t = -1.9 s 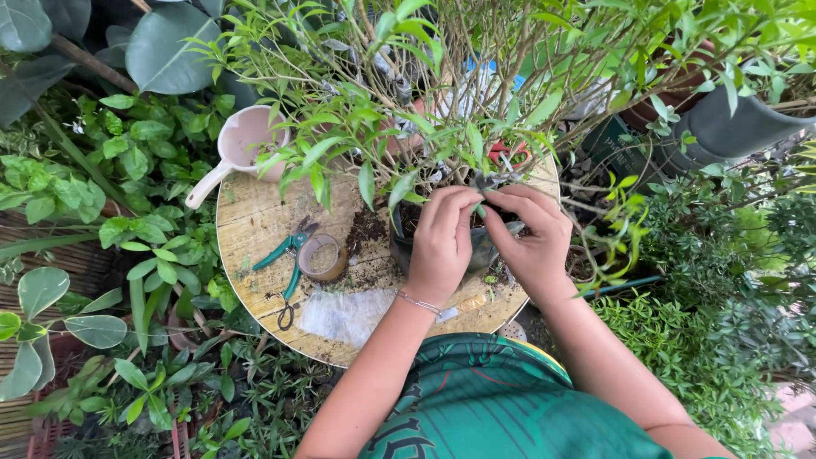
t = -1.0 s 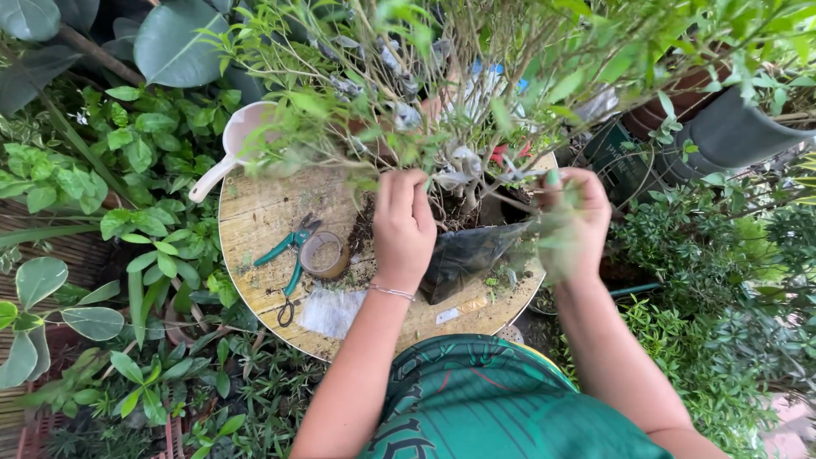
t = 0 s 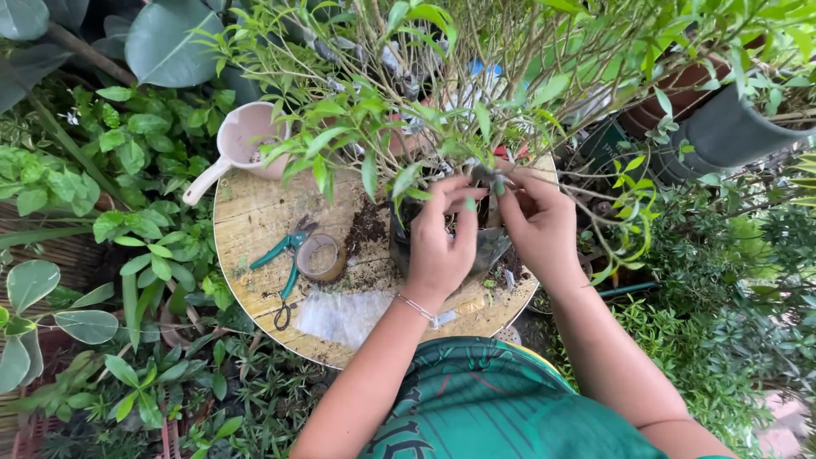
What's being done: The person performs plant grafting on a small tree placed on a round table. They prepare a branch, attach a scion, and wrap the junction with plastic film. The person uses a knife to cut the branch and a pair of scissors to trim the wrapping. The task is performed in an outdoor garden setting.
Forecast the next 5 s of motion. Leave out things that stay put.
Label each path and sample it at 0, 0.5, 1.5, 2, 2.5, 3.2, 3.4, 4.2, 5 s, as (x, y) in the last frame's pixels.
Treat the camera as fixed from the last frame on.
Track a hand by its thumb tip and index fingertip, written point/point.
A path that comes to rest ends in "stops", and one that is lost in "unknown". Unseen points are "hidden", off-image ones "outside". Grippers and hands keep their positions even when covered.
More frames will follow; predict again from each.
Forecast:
left hand: (471, 203)/(468, 181) (470, 185)/(479, 156) (492, 179)/(491, 155) (461, 186)/(465, 179) (466, 196)/(464, 192) (458, 198)/(452, 200) (468, 214)/(477, 193) (489, 188)/(479, 191) (465, 207)/(462, 193)
right hand: (500, 192)/(495, 173) (510, 198)/(494, 183) (510, 207)/(498, 186) (513, 199)/(509, 172) (516, 199)/(503, 184) (535, 196)/(523, 179) (528, 204)/(520, 188) (514, 208)/(509, 189) (527, 178)/(515, 168)

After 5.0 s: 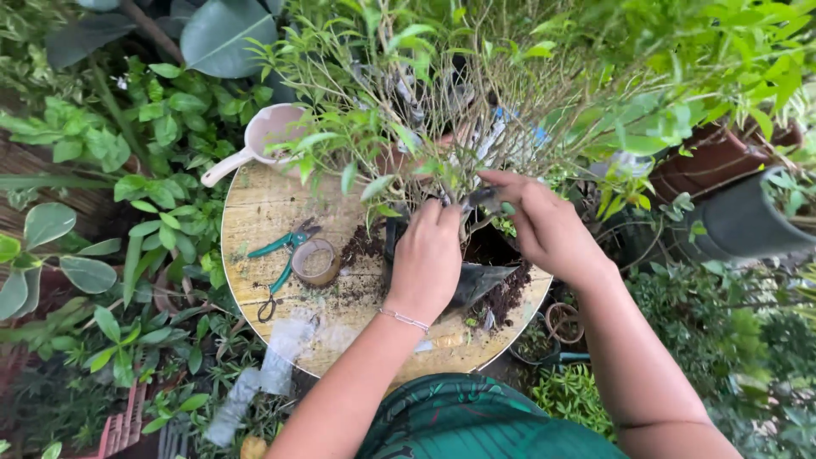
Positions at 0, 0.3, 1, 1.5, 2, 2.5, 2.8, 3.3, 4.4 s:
small tree in black plastic grow bag: (454, 185) (459, 195) (476, 193) (478, 197) (477, 200) (453, 220) (445, 228) (449, 216) (458, 213)
thin strip of plastic grafting film: (477, 198) (486, 202) (497, 199) (497, 209) (488, 212) (466, 207) (470, 212) (484, 217) (479, 209)
left hand: (450, 226)/(451, 212) (476, 232)/(474, 225) (479, 216)/(484, 208) (490, 220)/(488, 200) (477, 220)/(467, 219) (467, 207)/(449, 215) (468, 219)/(468, 213) (477, 224)/(479, 216) (466, 211)/(464, 208)
right hand: (512, 210)/(501, 197) (506, 190)/(498, 188) (510, 210)/(504, 191) (508, 207)/(505, 200) (502, 230)/(505, 213) (497, 223)/(487, 220) (501, 216)/(488, 216) (494, 208)/(491, 206) (488, 208)/(483, 205)

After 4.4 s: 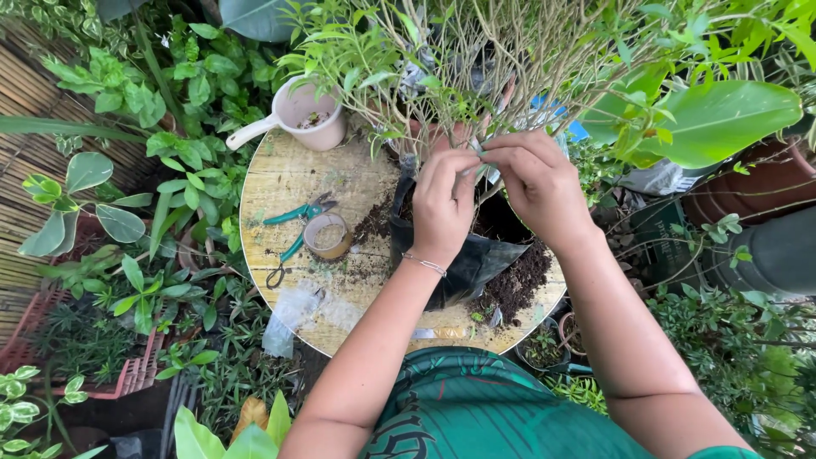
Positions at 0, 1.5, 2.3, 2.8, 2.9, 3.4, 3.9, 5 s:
small tree in black plastic grow bag: (464, 166) (466, 172) (473, 172) (475, 178) (478, 177) (477, 184) (481, 185) (473, 217)
red-handled scissors: hidden hidden (566, 185) (566, 185) (566, 185) (566, 185) (566, 185) (599, 194)
thin strip of plastic grafting film: (486, 163) (491, 166) (496, 176) (495, 179) (493, 177) (489, 180) (496, 190) (515, 226)
left hand: (473, 165)/(470, 161) (479, 173)/(478, 166) (477, 192)/(481, 184) (473, 188)/(475, 183) (475, 186)/(476, 182) (477, 195)/(481, 174) (463, 206)/(478, 194) (404, 236)/(402, 231)
right hand: (495, 163)/(490, 157) (496, 183)/(503, 173) (505, 202)/(502, 186) (520, 197)/(513, 191) (512, 198)/(510, 190) (499, 194)/(499, 189) (515, 209)/(514, 198) (586, 216)/(596, 209)

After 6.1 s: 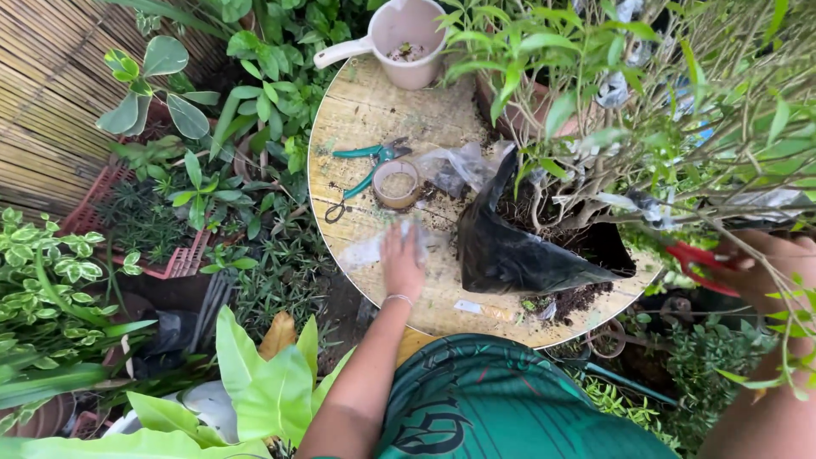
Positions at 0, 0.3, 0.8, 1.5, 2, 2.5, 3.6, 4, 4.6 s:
red-handled scissors: (689, 258) (669, 320) (644, 249) (656, 207) (703, 207) (743, 236) outside (815, 293) (746, 280)
clear plastic sheet: (383, 246) (408, 242) (405, 236) (412, 241) (449, 266) stops
left hand: (417, 257)/(408, 220) (447, 272)/(442, 222) (425, 258)/(421, 236) (426, 311)/(426, 248) (427, 283)/(403, 239) (650, 384)/(675, 322) (692, 236)/(706, 219) (674, 256)/(664, 251) (620, 300)/(620, 259)
right hand: (706, 271)/(720, 257) (706, 341)/(707, 314) (646, 271)/(651, 256) (674, 208)/(675, 191) (736, 188)/(726, 198) (776, 222)/(752, 219) outside outside/(786, 286) (775, 285)/(742, 280)

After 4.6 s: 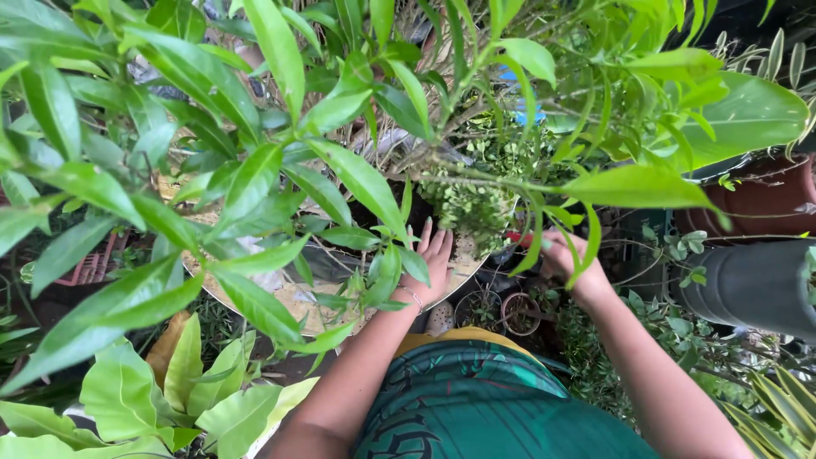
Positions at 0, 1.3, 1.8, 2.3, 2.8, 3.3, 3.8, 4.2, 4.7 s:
red-handled scissors: (515, 237) (535, 175) (540, 245) (433, 270) (447, 271) (465, 246) (481, 222) stops
left hand: (448, 271)/(447, 232) (429, 289)/(425, 259) (448, 298)/(449, 272) (441, 255)/(446, 258) (465, 277)/(461, 276) (433, 307)/(433, 291) (356, 318)/(357, 310) (295, 270)/(302, 265) (312, 216)/(318, 208)
right hand: (547, 242)/(532, 242) (594, 171)/(571, 171) (569, 268)/(565, 248) (463, 335)/(470, 309) (465, 328)/(478, 288) (475, 275)/(473, 248) (361, 328)/(359, 309) (354, 303)/(353, 290) (345, 302)/(351, 290)

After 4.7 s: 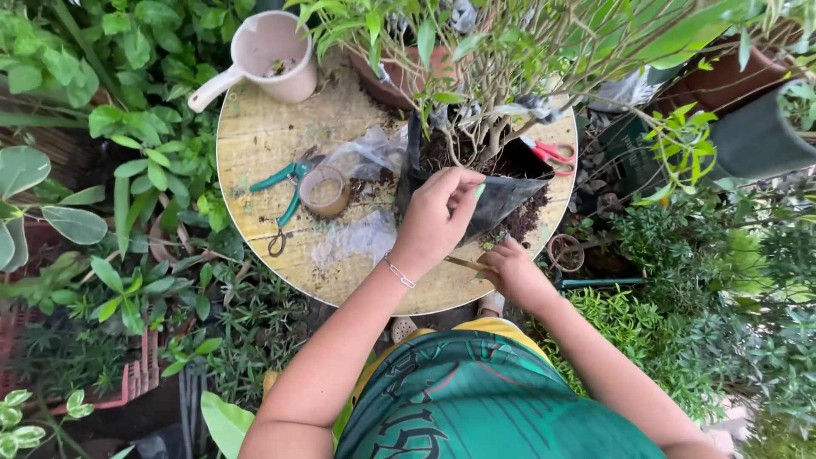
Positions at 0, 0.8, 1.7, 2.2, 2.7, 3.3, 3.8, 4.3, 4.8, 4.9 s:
small tree in black plastic grow bag: (478, 128) (501, 106) (545, 106) (589, 98) (582, 122) (600, 125) (520, 130) (489, 127) (481, 138) (487, 132)
small blade with tape-wrapped handle: (469, 264) (680, 153) outside outside outside outside (775, 55) outside outside outside
left hand: (478, 191)/(479, 181) (501, 130)/(477, 55) (728, 172)/(764, 124) (643, 55)/(669, 7) (576, 66)/(620, 21) (666, 97)/(689, 66) (623, 208)/(623, 199) (505, 224)/(501, 225) (500, 214)/(488, 209) (519, 212)/(504, 204)
right hand: (483, 275)/(484, 262) (593, 172)/(600, 156) outside outside outside (728, 17)/(708, 20) (652, 68)/(649, 45) (625, 76)/(621, 67) (541, 55)/(534, 60) (547, 51)/(538, 55)

